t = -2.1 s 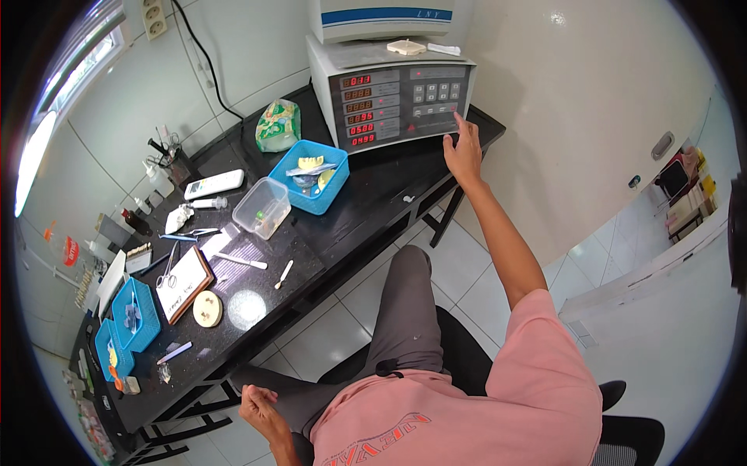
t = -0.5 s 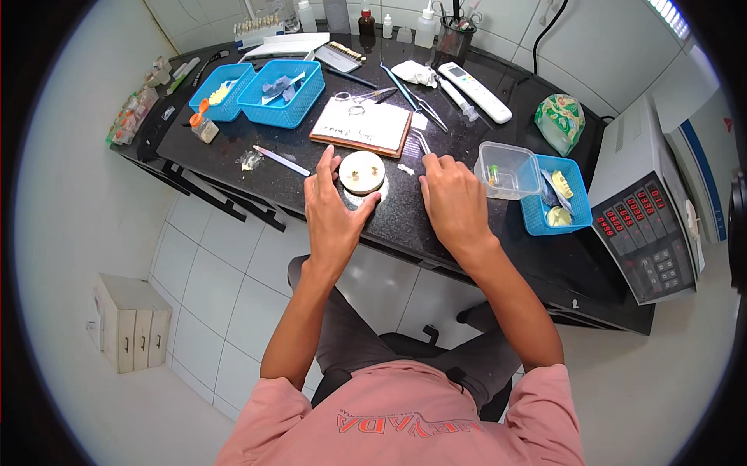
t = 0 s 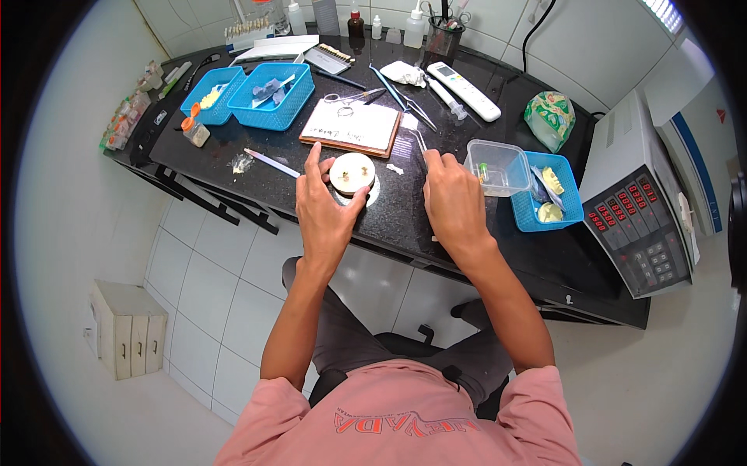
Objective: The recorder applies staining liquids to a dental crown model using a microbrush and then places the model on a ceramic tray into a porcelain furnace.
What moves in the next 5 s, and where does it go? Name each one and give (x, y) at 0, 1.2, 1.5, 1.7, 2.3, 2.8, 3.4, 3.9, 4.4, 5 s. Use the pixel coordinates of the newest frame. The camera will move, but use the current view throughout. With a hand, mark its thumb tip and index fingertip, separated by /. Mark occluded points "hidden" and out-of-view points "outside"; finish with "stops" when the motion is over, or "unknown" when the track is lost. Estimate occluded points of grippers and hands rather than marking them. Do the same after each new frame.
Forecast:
round cream ceramic firing tray with crowns: (351, 174) (365, 186) (366, 186) (364, 185) (362, 183) (359, 185) (361, 184) (350, 187) (339, 190) (339, 190)
long curved-tip metal tweezers: (421, 147) (446, 193) stops
light blue double-ended dental applicator: (389, 87) (389, 87) (389, 87) (389, 87) (396, 72) (427, 213) (421, 221) (278, 195) (269, 186) (272, 186)
left hand: (363, 189)/(318, 144) (369, 215)/(327, 150) (371, 217)/(329, 151) (369, 217)/(335, 148) (380, 216)/(335, 141) (367, 210)/(338, 144) (377, 211)/(336, 142) (364, 270)/(351, 261) (383, 278)/(380, 264) (388, 280)/(385, 265)
right hand: (437, 179)/(433, 167) (477, 186)/(469, 165) (432, 88)/(428, 80) (408, 78)/(404, 75) (386, 49)/(395, 52) (438, 238)/(442, 217) (426, 255)/(438, 237) (282, 196)/(284, 185) (264, 180)/(266, 174) (263, 182)/(264, 175)

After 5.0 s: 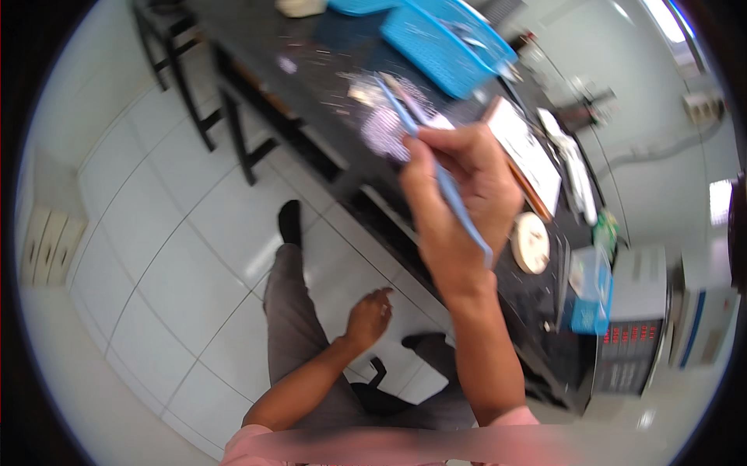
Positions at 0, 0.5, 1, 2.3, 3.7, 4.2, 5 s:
light blue double-ended dental applicator: (439, 172) (550, 334) (546, 318) (548, 313) (547, 316) (580, 318) (571, 235)
left hand: (385, 309)/(388, 292) (378, 310)/(383, 296) (380, 312)/(386, 300) (382, 313)/(388, 300) (382, 314)/(388, 301) (370, 315)/(374, 304) (486, 284)/(522, 221)
right hand: (410, 149)/(423, 141) (529, 348)/(553, 346) (531, 332)/(551, 329) (534, 332)/(552, 327) (534, 334)/(552, 328) (558, 339)/(579, 331) (572, 273)/(574, 252)

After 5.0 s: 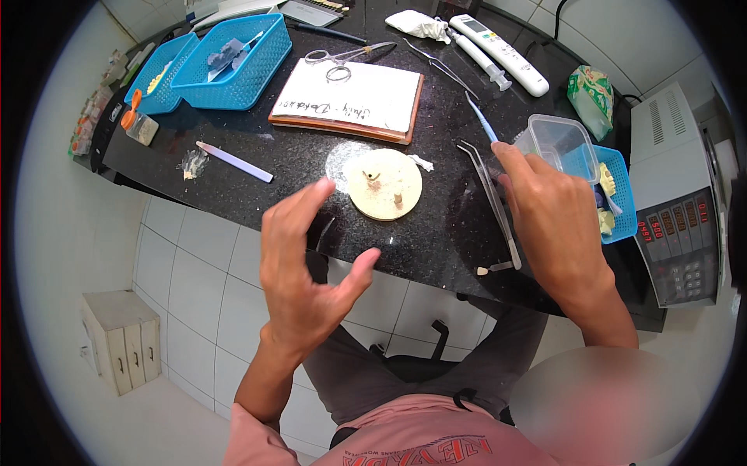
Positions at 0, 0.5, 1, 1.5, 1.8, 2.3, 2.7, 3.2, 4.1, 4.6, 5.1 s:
round cream ceramic firing tray with crowns: (384, 184) (382, 184) (380, 196) (416, 213) (460, 242) (485, 252) (491, 255) (499, 251) (517, 255) (527, 251) (570, 263)
long curved-tip metal tweezers: (494, 202) (488, 189) (525, 187) (489, 228) (494, 243) (509, 246) (516, 246) (524, 244) (537, 240) (547, 242) (621, 242)
light blue double-ended dental applicator: (490, 134) (505, 166) stops
left hand: (366, 251)/(325, 184) (379, 230)/(353, 130) (385, 237)/(346, 136) (429, 254)/(345, 108) (468, 285)/(378, 103) (483, 296)/(413, 105) (482, 297)/(429, 106) (490, 296)/(451, 101) (502, 298)/(469, 101) (509, 296)/(494, 101) (540, 304)/(559, 104)
right hand: (523, 181)/(509, 153) (502, 227)/(506, 196) (536, 231)/(539, 197) (504, 268)/(516, 242) (506, 283)/(525, 255) (517, 284)/(539, 256) (521, 282)/(546, 254) unknown

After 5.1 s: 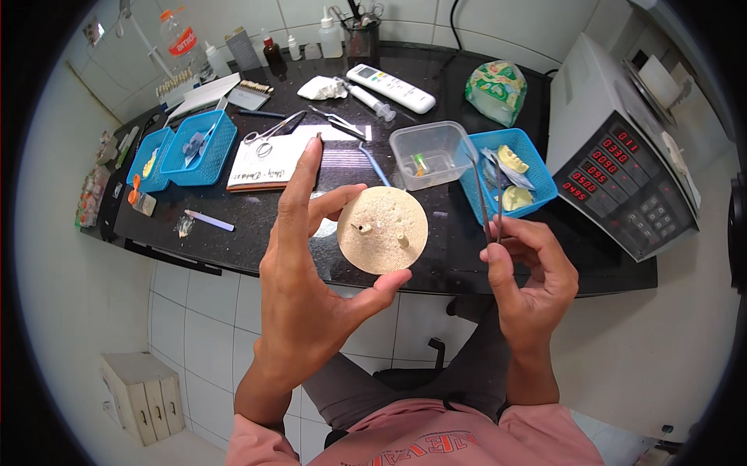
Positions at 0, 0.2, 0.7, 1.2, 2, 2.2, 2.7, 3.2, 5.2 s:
round cream ceramic firing tray with crowns: (383, 230) (432, 231) (523, 243) (526, 229) (542, 214) (563, 202) (641, 117) (638, 116) (637, 132)
long curved-tip metal tweezers: (488, 204) (527, 236) (559, 236) (560, 234) (577, 239) (591, 267) (620, 311) (621, 315) (659, 229)
left hand: (403, 272)/(311, 140) (450, 277)/(369, 121) (534, 292)/(494, 115) (535, 276)/(503, 114) (553, 260)/(524, 106) (562, 243)/(556, 97) (641, 142)/(624, 55) (643, 136)/(626, 67) (511, 283)/(512, 278)
right hand: (488, 248)/(498, 220) (521, 273)/(534, 247) (558, 271)/(578, 245) (560, 263)/(579, 236) (576, 271)/(590, 252) (588, 296)/(599, 279) (611, 332)/(620, 320) (614, 329)/(620, 313) (664, 229)/(650, 229)

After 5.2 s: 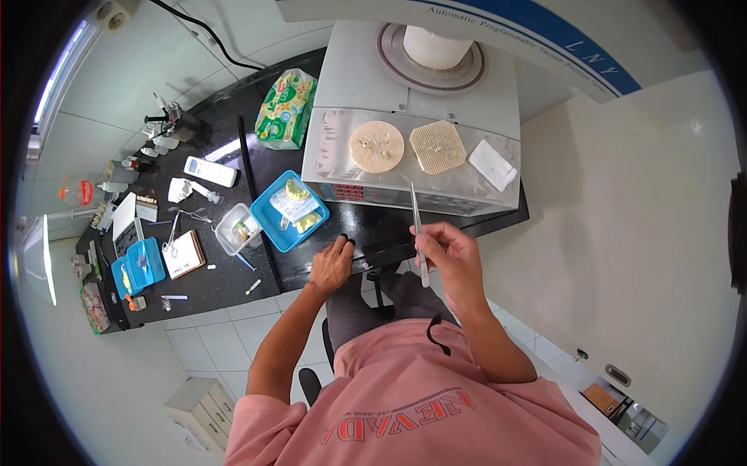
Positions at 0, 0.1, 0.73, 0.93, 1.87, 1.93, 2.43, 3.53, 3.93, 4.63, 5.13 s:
round cream ceramic firing tray with crowns: (376, 147) (376, 147) (376, 147) (376, 147) (376, 147) (376, 147) (378, 144) (390, 135) (433, 81) (456, 22) (454, 16)
long curved-tip metal tweezers: (418, 233) (421, 228) (414, 217) (412, 216) (408, 213) (409, 213) (412, 208) (430, 204) (475, 167) (503, 89) (500, 77)
right hand: (418, 236)/(411, 231) (419, 235)/(412, 230) (415, 234)/(411, 228) (414, 232)/(410, 226) (410, 229)/(405, 223) (410, 228)/(406, 221) (415, 221)/(410, 215) (436, 222)/(429, 216) (488, 176)/(478, 172) (515, 84)/(504, 85) (513, 72)/(502, 73)

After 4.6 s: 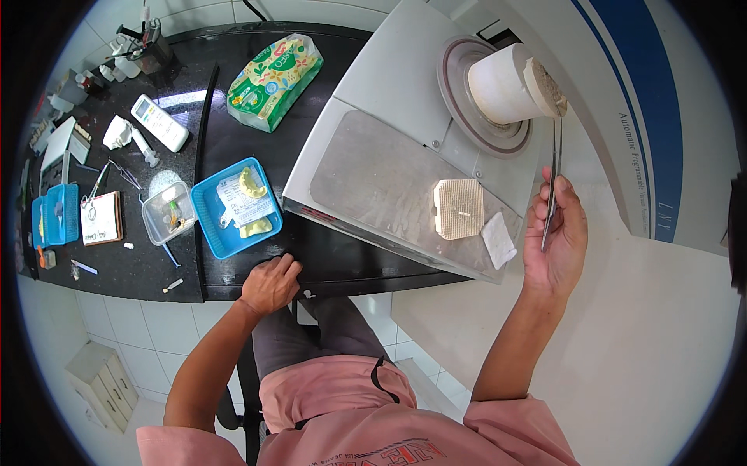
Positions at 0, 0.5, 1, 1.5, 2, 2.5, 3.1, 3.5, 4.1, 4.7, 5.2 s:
round cream ceramic firing tray with crowns: (544, 89) (540, 79) stops
long curved-tip metal tweezers: (554, 181) (553, 164) (552, 160) (550, 168) (444, 314) (319, 253) stops
left hand: (293, 282)/(293, 271) (294, 282)/(293, 271) (293, 281)/(293, 271) (293, 281)/(292, 271) (300, 277)/(298, 268) (301, 279)/(299, 273) (297, 261)/(293, 255) (294, 249)/(289, 245) stops
right hand: (565, 179)/(549, 171) (564, 164)/(549, 156) (563, 160)/(548, 153) (562, 165)/(544, 159) (448, 308)/(437, 298) (334, 264)/(334, 252) (356, 255)/(357, 245) (446, 256)/(477, 266) (437, 245)/(454, 240) (458, 240)/(480, 229) (451, 236)/(473, 225)

